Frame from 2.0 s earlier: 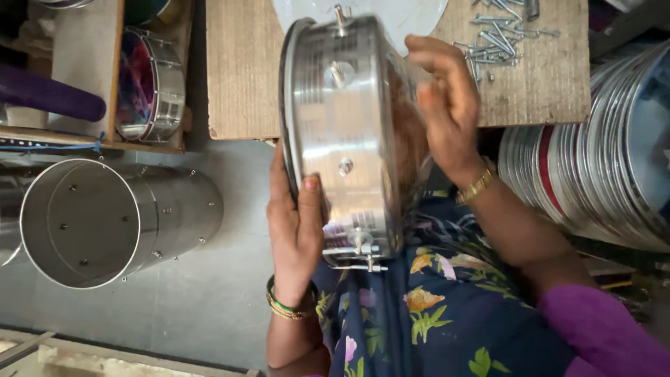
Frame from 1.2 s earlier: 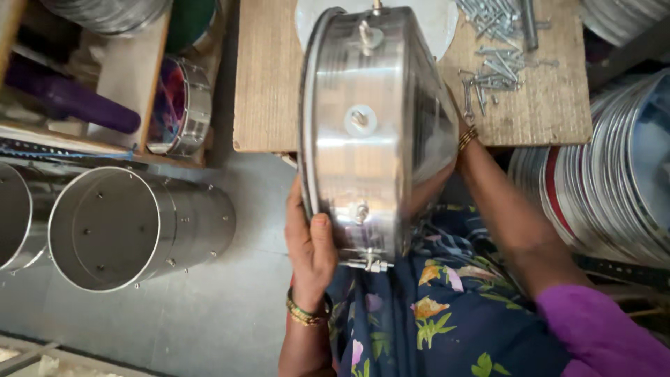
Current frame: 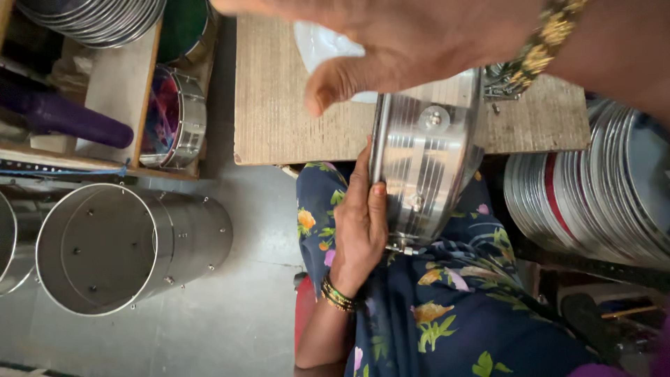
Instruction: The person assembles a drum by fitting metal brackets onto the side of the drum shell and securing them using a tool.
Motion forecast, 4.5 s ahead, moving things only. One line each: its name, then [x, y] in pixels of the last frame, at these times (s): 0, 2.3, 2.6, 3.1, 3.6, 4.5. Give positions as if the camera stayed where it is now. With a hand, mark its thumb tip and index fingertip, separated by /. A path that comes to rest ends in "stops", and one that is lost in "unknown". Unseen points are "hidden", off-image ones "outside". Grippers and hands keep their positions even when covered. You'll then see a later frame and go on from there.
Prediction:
shiny steel drum with rim: [427, 157] [430, 146] [417, 133] [429, 143] [427, 143] [398, 120]
left hand: [378, 183]/[365, 143] [412, 155]/[425, 120] [442, 142]/[442, 119] [413, 135]/[413, 125] [401, 129]/[401, 121] [368, 133]/[344, 96]
right hand: [320, 112]/[252, 16] outside outside outside outside [398, 125]/[408, 37]

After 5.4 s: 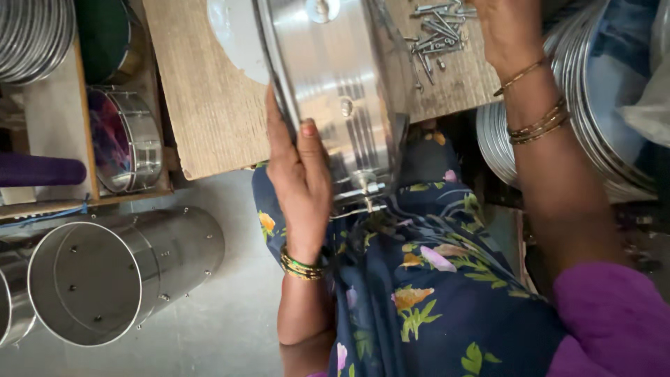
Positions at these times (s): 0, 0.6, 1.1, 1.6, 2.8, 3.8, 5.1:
shiny steel drum with rim: [335, 89] [319, 81] [318, 86] [322, 95] [328, 91] [338, 98] [356, 124]
metal hook bracket with threaded end: hidden hidden hidden hidden hidden [369, 38] [334, 107]
left hand: [306, 123]/[269, 88] [288, 116]/[258, 89] [289, 119]/[259, 93] [287, 111]/[254, 80] [295, 122]/[263, 93] [319, 128]/[295, 132] [337, 127]/[302, 129]

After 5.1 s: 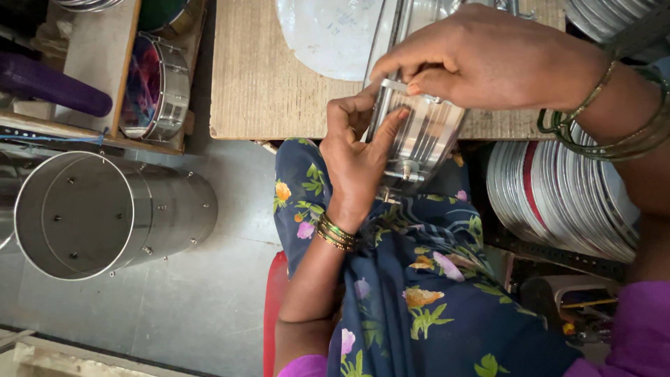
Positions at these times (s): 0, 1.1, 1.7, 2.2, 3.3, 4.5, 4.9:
shiny steel drum with rim: [419, 115] [399, 84] [390, 74] [391, 77] [404, 86] [414, 104] [412, 94]
metal hook bracket with threaded end: [410, 91] [380, 93] [367, 85] [369, 84] [396, 91] [415, 67] [401, 74]
small metal nut: hidden hidden hidden [485, 85] [442, 87] [463, 62] [445, 70]
left hand: [400, 114]/[367, 108] [362, 110]/[338, 89] [352, 108]/[320, 82] [352, 109]/[323, 81] [372, 114]/[342, 88] [386, 95]/[356, 67] [380, 99]/[349, 68]
right hand: [418, 88]/[388, 76] [527, 35]/[527, 35] [485, 96]/[484, 86] [482, 86]/[492, 82] [432, 95]/[440, 74] [457, 72]/[467, 58] [447, 82]/[452, 57]

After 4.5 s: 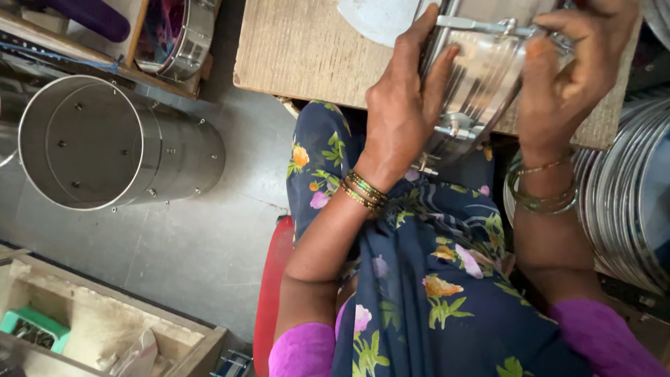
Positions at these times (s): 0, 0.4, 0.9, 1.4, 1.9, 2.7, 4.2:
shiny steel drum with rim: [479, 68] [478, 57] [481, 54] [483, 57] [482, 50] [491, 57] [493, 47]
metal hook bracket with threaded end: [487, 27] [473, 32] [475, 33] [473, 32] [473, 37] [476, 65] [470, 64]
small metal nut: [537, 32] [524, 34] [524, 41] [517, 38] [514, 41] [517, 72] [502, 72]
left hand: [450, 54]/[426, 15] [441, 58]/[416, 15] [440, 58]/[417, 13] [440, 63]/[417, 14] [437, 64]/[418, 19] [438, 85]/[424, 38] [435, 88]/[417, 42]
right hand: [530, 41]/[541, 29] [527, 46]/[531, 22] [512, 53]/[526, 34] [519, 40]/[531, 25] [520, 42]/outside [531, 43]/[561, 4] [505, 73]/[507, 67]

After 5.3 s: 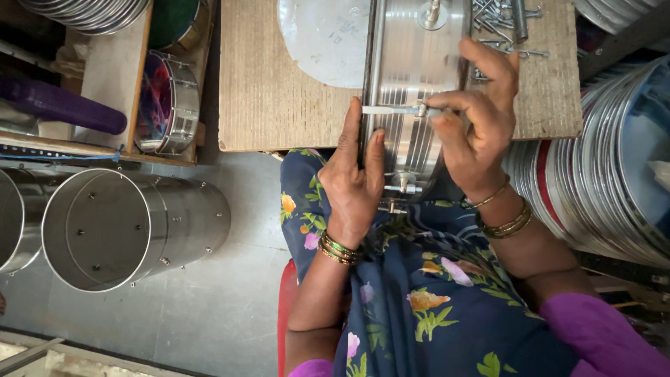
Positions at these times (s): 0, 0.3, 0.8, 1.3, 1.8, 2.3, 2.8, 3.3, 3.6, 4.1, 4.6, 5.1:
metal hook bracket with threaded end: [401, 110] [403, 113] [403, 115] [404, 114] [405, 117] [401, 112] [396, 109] [394, 105] [400, 107] [399, 112] [395, 126] [396, 129]
small metal nut: [431, 111] [435, 114] [433, 118] [435, 115] [435, 121] [429, 112] [427, 109] [424, 105] [430, 107] [428, 111] [426, 126] [426, 129]
left hand: [378, 132]/[348, 100] [380, 136]/[351, 102] [381, 136]/[356, 106] [381, 138]/[358, 108] [382, 139]/[359, 108] [378, 136]/[353, 107] [376, 136]/[350, 106] [374, 131]/[350, 100] [379, 133]/[355, 100] [380, 135]/[357, 105] [377, 148]/[353, 120] [377, 149]/[353, 121]
right hand: [432, 116]/[436, 106] [436, 122]/[439, 109] [425, 127]/[438, 108] [432, 123]/[438, 107] [433, 126]/[441, 105] [430, 114]/[436, 103] [426, 109]/[433, 100] [424, 106]/[429, 98] [431, 103]/[432, 101] [430, 109]/[433, 107] [424, 133]/[431, 120] [426, 129]/[432, 124]

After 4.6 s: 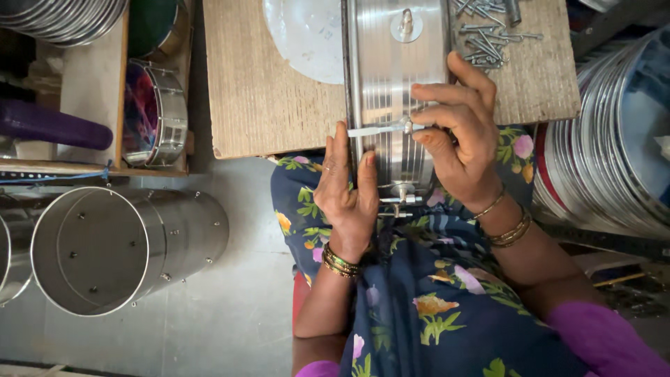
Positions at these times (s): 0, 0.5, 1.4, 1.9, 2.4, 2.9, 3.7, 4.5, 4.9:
shiny steel drum with rim: [398, 99] [398, 102] [357, 119] [361, 125] [362, 97] [364, 108] [356, 111] [345, 95] [329, 89]
metal hook bracket with threaded end: [383, 129] [384, 131] [350, 213] [363, 249] [365, 221] [359, 234] [360, 233] [364, 215] [355, 192]
small metal nut: [415, 127] [415, 129] [368, 212] [385, 251] [381, 221] [378, 234] [379, 233] [374, 214] [368, 190]
left hand: [366, 152]/[339, 125] [367, 153]/[339, 126] [324, 131]/[301, 97] [327, 184]/[304, 150] [334, 178]/[314, 148] [296, 185]/[253, 124] [279, 59]/outside [326, 182]/[287, 138] [317, 166]/[281, 136]
right hand: [413, 134]/[419, 120] [415, 130]/[421, 123] [423, 135]/[405, 137] [418, 129]/[403, 132] [447, 61]/[423, 39] [358, 139]/[356, 118] [359, 146]/[354, 125] [339, 98]/[331, 78] [469, 26]/[463, 21]

